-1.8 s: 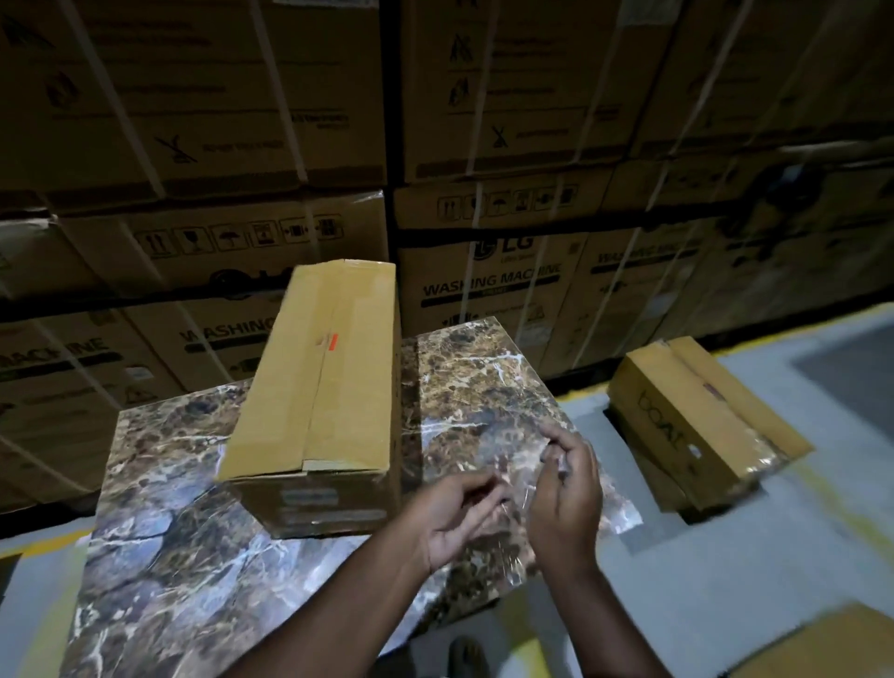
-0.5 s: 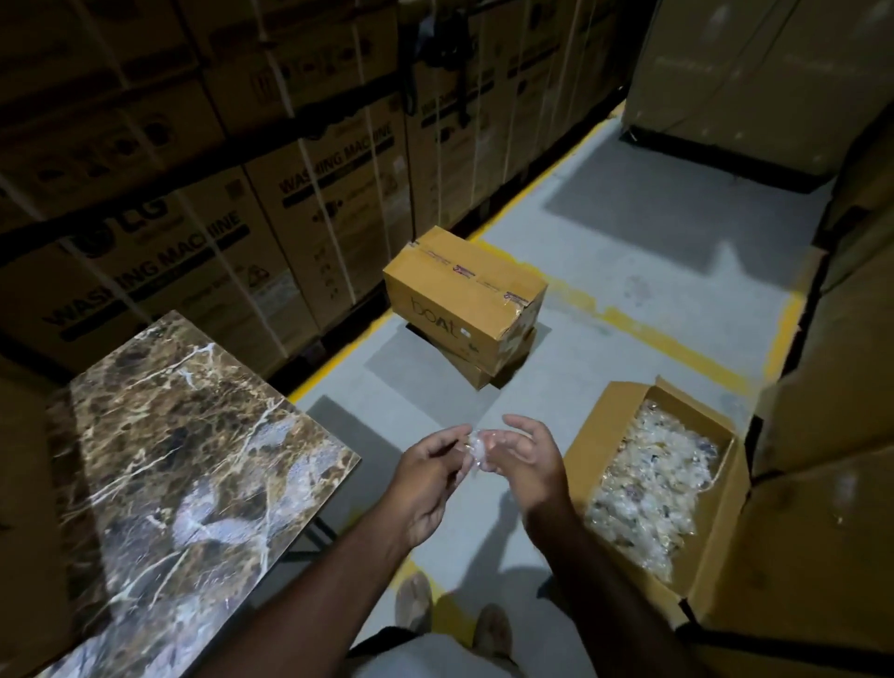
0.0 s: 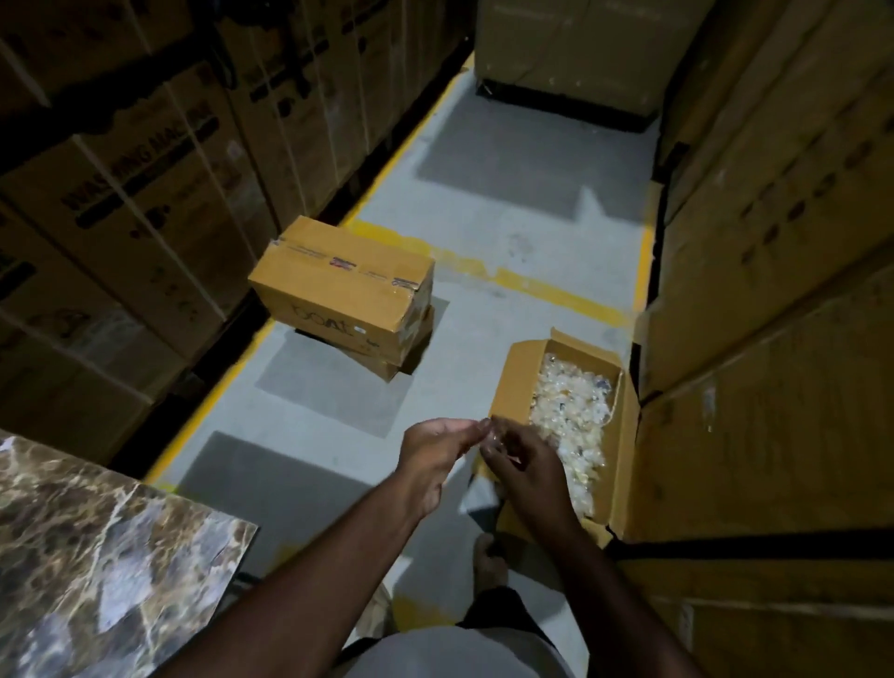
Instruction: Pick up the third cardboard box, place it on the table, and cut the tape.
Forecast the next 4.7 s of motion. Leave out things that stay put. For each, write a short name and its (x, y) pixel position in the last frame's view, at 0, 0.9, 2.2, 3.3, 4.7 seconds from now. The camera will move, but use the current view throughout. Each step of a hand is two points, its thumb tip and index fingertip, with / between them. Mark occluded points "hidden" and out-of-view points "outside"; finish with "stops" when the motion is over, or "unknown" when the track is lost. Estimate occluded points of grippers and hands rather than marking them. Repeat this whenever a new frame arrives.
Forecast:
left hand: (489, 427)/(482, 430) (598, 396)/(594, 398) (373, 411)/(382, 400) outside unknown
right hand: (488, 449)/(492, 421) (626, 418)/(623, 410) (400, 415)/(404, 412) outside outside

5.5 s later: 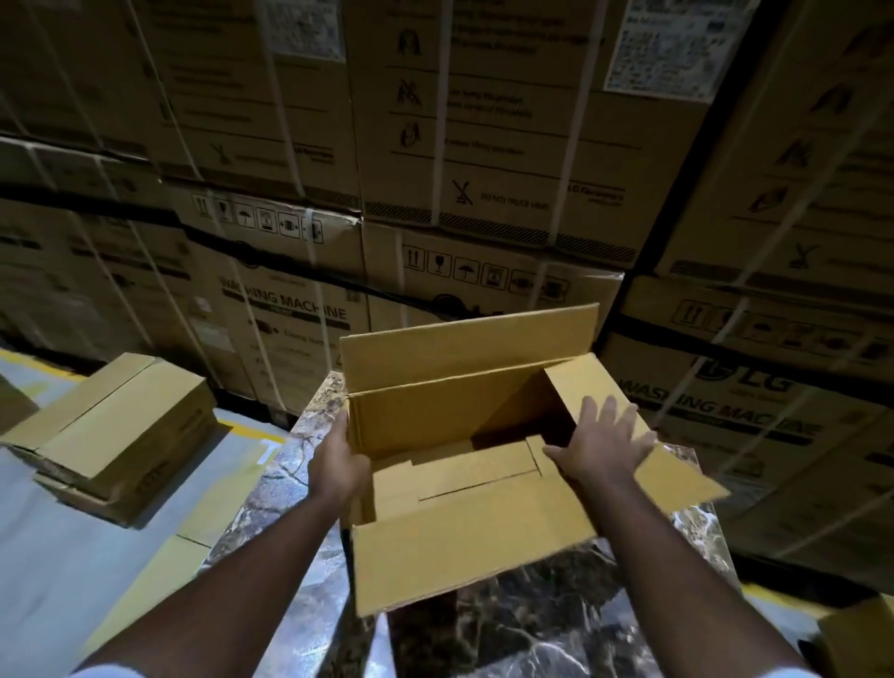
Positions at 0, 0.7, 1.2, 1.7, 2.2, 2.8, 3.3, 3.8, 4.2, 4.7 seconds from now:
boAt cardboard box with white barcode labels: (475, 461) (494, 475) (482, 450) (505, 444) (502, 460) (476, 435) (482, 456) (472, 461) (492, 466) (518, 473)
left hand: (354, 462)/(344, 406) (358, 447)/(344, 393) (540, 567)/(563, 463) (521, 402)/(536, 396) (515, 330)/(516, 299) (474, 483)/(493, 481) (493, 443)/(511, 441) (489, 460)/(505, 449) (476, 491)/(509, 468) (553, 562)/(551, 522)
right hand: (549, 449)/(591, 407) (634, 432)/(666, 457) (638, 437)/(638, 443) (671, 516)/(624, 509) (636, 495)/(636, 537) (616, 496)/(592, 475) (362, 521)/(363, 515) (515, 490)/(527, 481) (736, 501)/(709, 521) (661, 524)/(691, 553)

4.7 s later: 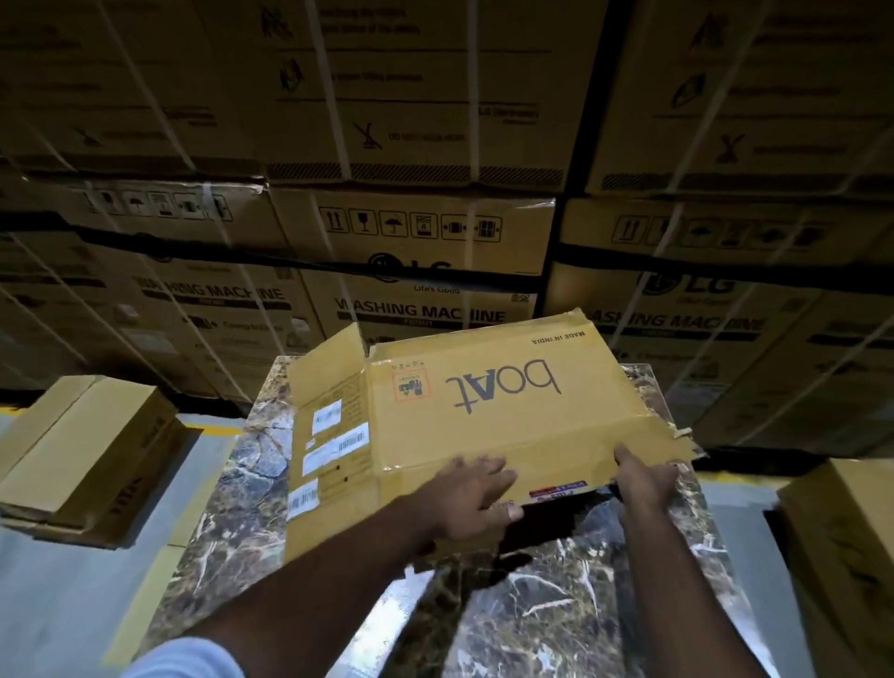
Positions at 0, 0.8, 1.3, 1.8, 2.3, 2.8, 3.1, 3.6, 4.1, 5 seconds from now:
boAt cardboard box with white barcode labels: (468, 426) (473, 448) (463, 455) (390, 512) (317, 593) (66, 580) (59, 561) (138, 554) (223, 548) (231, 566)
left hand: (513, 506)/(510, 466) (360, 495)/(338, 482) (316, 463)/(311, 479) (125, 498)/(187, 485) outside outside outside outside (113, 575)/(123, 566) outside
right hand: (617, 446)/(649, 466) (455, 519)/(470, 555) (385, 540)/(449, 570) outside/(424, 659) outside outside outside (101, 630)/(117, 627) (208, 610)/(230, 603) outside

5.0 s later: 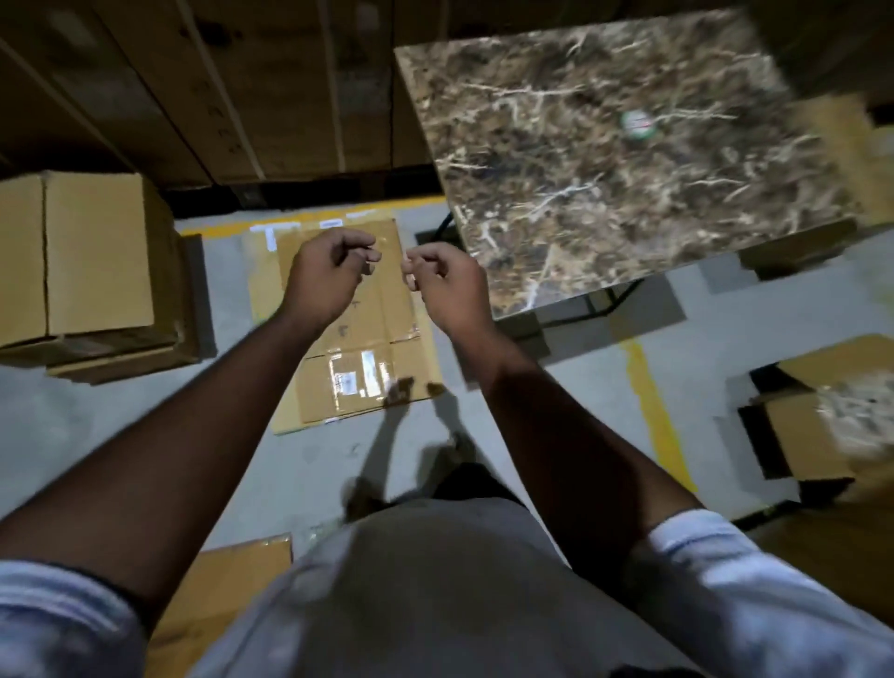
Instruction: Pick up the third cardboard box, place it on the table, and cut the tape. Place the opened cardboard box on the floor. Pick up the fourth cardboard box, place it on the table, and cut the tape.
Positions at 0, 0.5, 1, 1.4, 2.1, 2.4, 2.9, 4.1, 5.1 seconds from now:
boAt cardboard box with printed tape: (845, 161) (845, 161) (845, 161) (845, 161) (845, 161) (854, 165) (850, 167) outside outside
left hand: (356, 257)/(370, 248) (722, 200)/(734, 199) (888, 183)/outside outside outside outside/(882, 159) outside/(883, 174) outside outside
right hand: (417, 262)/(406, 259) (784, 231)/(771, 232) outside outside outside outside outside/(886, 170) outside outside

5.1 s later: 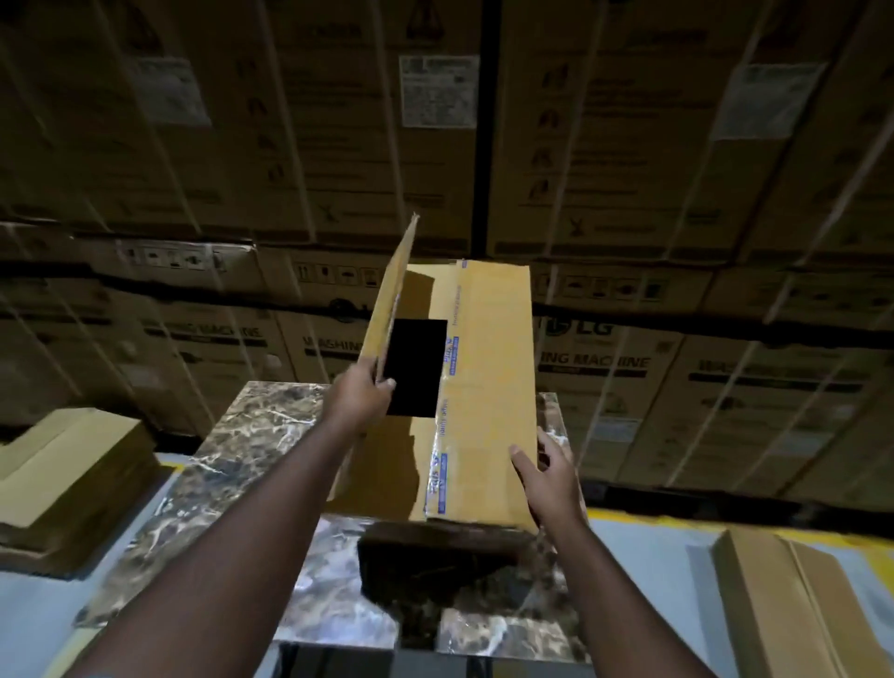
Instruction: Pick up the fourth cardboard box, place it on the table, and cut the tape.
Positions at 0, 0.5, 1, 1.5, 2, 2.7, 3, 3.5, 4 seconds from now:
boAt cardboard box with printed tape: (447, 398) (404, 429) (384, 423) (408, 406) (380, 427) (377, 423) stops
left hand: (391, 377)/(384, 360) (422, 389)/(381, 367) (391, 369)/(355, 354) (301, 411)/(324, 426) (271, 399)/(266, 384) (306, 412)/(300, 384) (317, 480)/(346, 444) (304, 450)/(330, 439) (311, 457)/(336, 450)

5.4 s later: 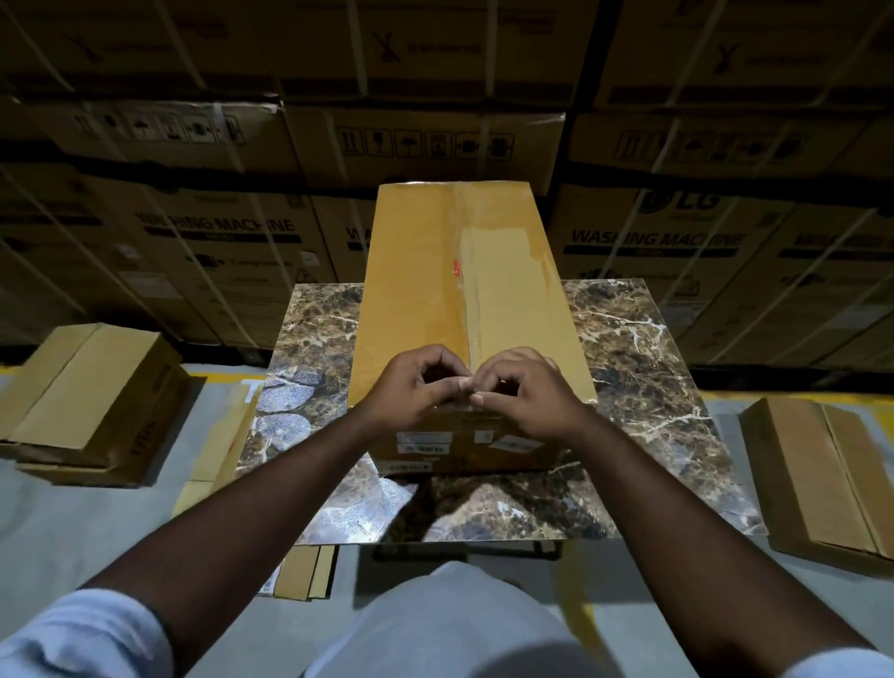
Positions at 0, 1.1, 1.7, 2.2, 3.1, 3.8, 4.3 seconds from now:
left hand: (467, 382)/(464, 378) (450, 417)/(432, 405) (446, 402)/(437, 396) (444, 400)/(438, 397) (441, 398)/(433, 396) (429, 394)/(423, 393) (378, 410)/(384, 401)
right hand: (470, 397)/(482, 396) (454, 419)/(452, 400) (465, 392)/(478, 409) (474, 385)/(477, 394) (461, 403)/(462, 396) (425, 405)/(433, 403) (423, 416)/(425, 406)

